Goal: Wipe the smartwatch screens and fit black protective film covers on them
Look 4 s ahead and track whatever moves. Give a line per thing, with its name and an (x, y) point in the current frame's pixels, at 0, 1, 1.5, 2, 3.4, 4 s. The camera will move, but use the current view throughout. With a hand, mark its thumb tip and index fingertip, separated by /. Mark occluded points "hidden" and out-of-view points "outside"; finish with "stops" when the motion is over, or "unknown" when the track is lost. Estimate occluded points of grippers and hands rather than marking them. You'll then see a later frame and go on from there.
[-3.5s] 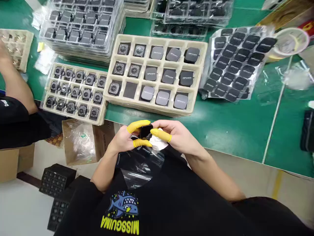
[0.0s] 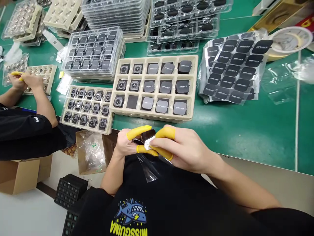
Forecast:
black smartwatch: (148, 138) (144, 135) (145, 137) (139, 127) (152, 126) (148, 125)
white wiping cloth: (149, 143) (157, 129) (156, 123) hidden (231, 115) (231, 115)
clear film backing sheet: (151, 164) (156, 165) (159, 165) (158, 148) (158, 144) (157, 142)
left hand: (157, 156)/(150, 130) (154, 154)/(147, 124) (152, 155)/(144, 125) (153, 145)/(137, 118) (159, 142)/(148, 118) (157, 139)/(145, 118)
right hand: (154, 145)/(149, 146) (162, 128)/(157, 129) (162, 122)/(158, 124) unknown

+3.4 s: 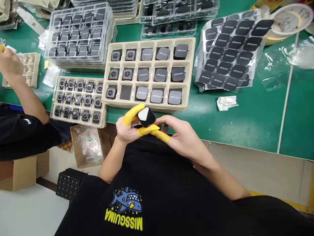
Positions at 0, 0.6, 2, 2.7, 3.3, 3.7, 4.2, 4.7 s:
black smartwatch: (146, 117) (142, 117) (145, 126) stops
clear film backing sheet: (152, 136) (151, 134) (158, 147) stops
left hand: (154, 134)/(142, 110) (152, 130)/(139, 110) (153, 145)/(149, 119) (154, 143)/(149, 124) (154, 143)/(149, 122) (154, 141)/(148, 122) (155, 142)/(147, 123) (154, 145)/(148, 124)
right hand: (153, 130)/(152, 128) (152, 129)/(150, 128) (139, 125)/(147, 126) (141, 121)/(147, 126) (141, 122)/(147, 126) (142, 121)/(146, 126) stops

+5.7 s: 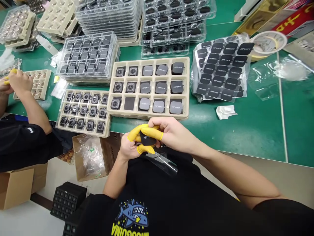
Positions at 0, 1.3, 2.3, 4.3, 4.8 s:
black smartwatch: (148, 138) (129, 105) (128, 102) stops
black smartwatch: (116, 104) (116, 104) (130, 125) hidden (137, 130)
clear film backing sheet: (162, 163) (133, 148) (142, 152) hidden (152, 153)
black protective film cover: (148, 138) (129, 104) (128, 101) stops
left hand: (155, 153)/(150, 140) (119, 132)/(113, 119) (131, 134)/(132, 129) unknown
right hand: (138, 137)/(149, 137) (127, 98)/(128, 94) (125, 129)/(125, 123) outside (293, 64)/(292, 64)

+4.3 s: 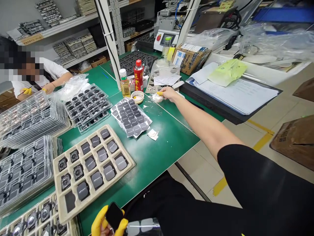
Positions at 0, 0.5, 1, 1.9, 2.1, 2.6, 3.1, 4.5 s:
black smartwatch: hidden (110, 220) (115, 213) (127, 223) (122, 220) (125, 216) (124, 222) (118, 224)
white wiping cloth: (153, 134) (153, 134) (155, 138) (121, 218) (129, 208) (117, 211) outside outside
right hand: (153, 94)/(156, 91) (157, 105)/(156, 104) (156, 140)/(154, 139) (131, 216)/(124, 223) (137, 207)/(128, 214) (128, 206)/(121, 214) (125, 227)/outside (126, 230)/outside

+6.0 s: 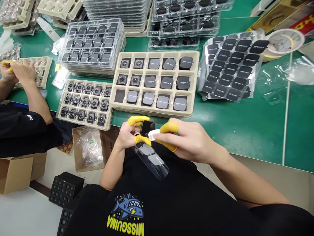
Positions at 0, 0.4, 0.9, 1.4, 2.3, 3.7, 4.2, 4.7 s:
black smartwatch: (148, 128) (145, 126) (145, 116) (141, 108) (141, 110) (148, 125) hidden hidden
white wiping cloth: (154, 135) (166, 113) (225, 113) stops
clear film backing sheet: (152, 161) (154, 157) (162, 144) (155, 128) (153, 134) (158, 147) hidden hidden
black protective film cover: hidden hidden hidden hidden hidden (147, 120) (147, 129) (147, 129)
left hand: (148, 149)/(148, 121) (147, 143)/(143, 118) (152, 129)/(140, 109) (148, 116)/(134, 100) (152, 113)/(146, 120) (151, 143)/(145, 115) unknown
right hand: (162, 134)/(153, 135) (173, 117)/(171, 118) (222, 110)/(232, 115) (157, 127)/(156, 125) (158, 124)/(155, 127) (144, 112)/(157, 114) (147, 124)/(154, 127) (150, 125)/(156, 130)

